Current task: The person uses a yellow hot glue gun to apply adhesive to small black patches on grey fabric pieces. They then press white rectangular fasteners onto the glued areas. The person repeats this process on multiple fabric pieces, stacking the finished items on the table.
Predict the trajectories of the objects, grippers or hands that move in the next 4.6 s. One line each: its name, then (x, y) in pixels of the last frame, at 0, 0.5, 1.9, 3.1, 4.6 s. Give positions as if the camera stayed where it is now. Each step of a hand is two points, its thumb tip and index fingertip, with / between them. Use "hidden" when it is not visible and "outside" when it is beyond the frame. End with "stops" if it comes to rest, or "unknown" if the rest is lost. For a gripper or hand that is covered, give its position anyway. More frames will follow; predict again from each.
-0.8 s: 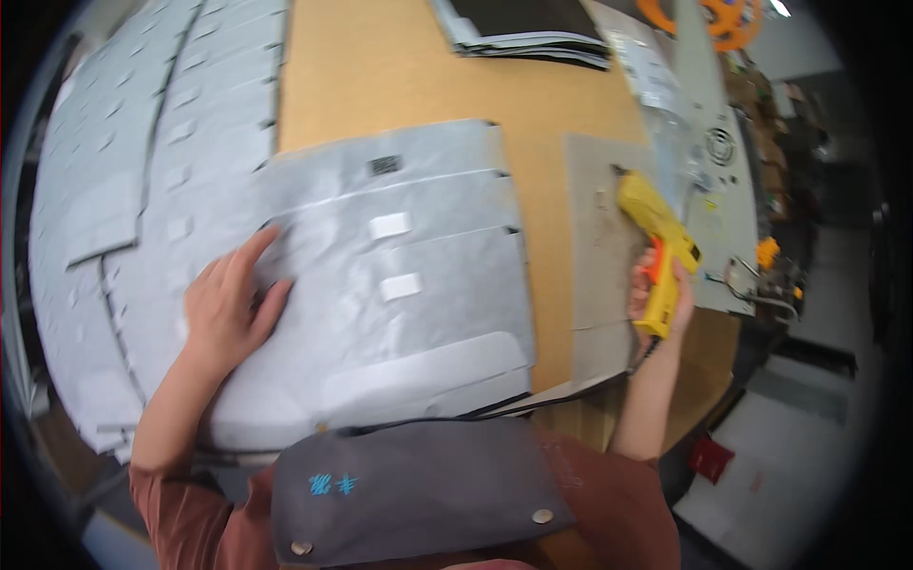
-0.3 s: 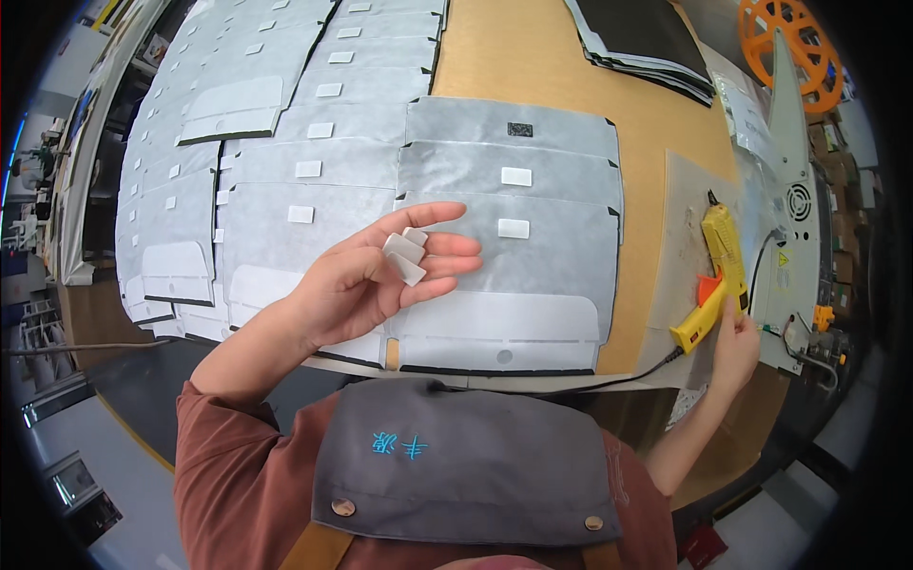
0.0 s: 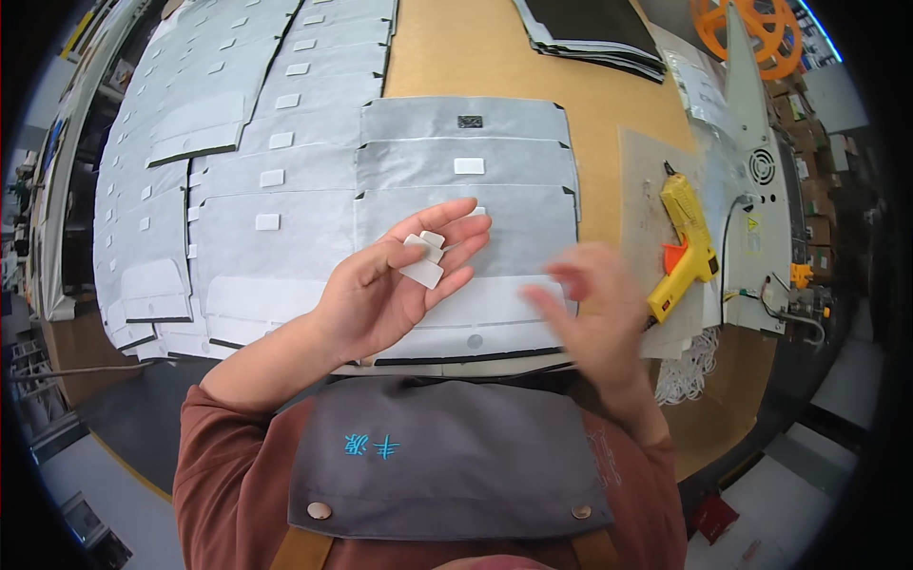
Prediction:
bunch of white rectangular fasteners: (424, 256) (428, 238) hidden hidden hidden
white rectangular fastener: hidden (459, 248) (472, 124) stops
left hand: (424, 253)/(463, 205) (420, 209)/(456, 199) (440, 147)/(464, 128) (444, 148)/(469, 119) (386, 110)/(400, 88)
right hand: (537, 283)/(561, 265) (477, 259)/(488, 249) (488, 119)/(497, 110) (497, 160)/(493, 121) (411, 80)/(415, 44)

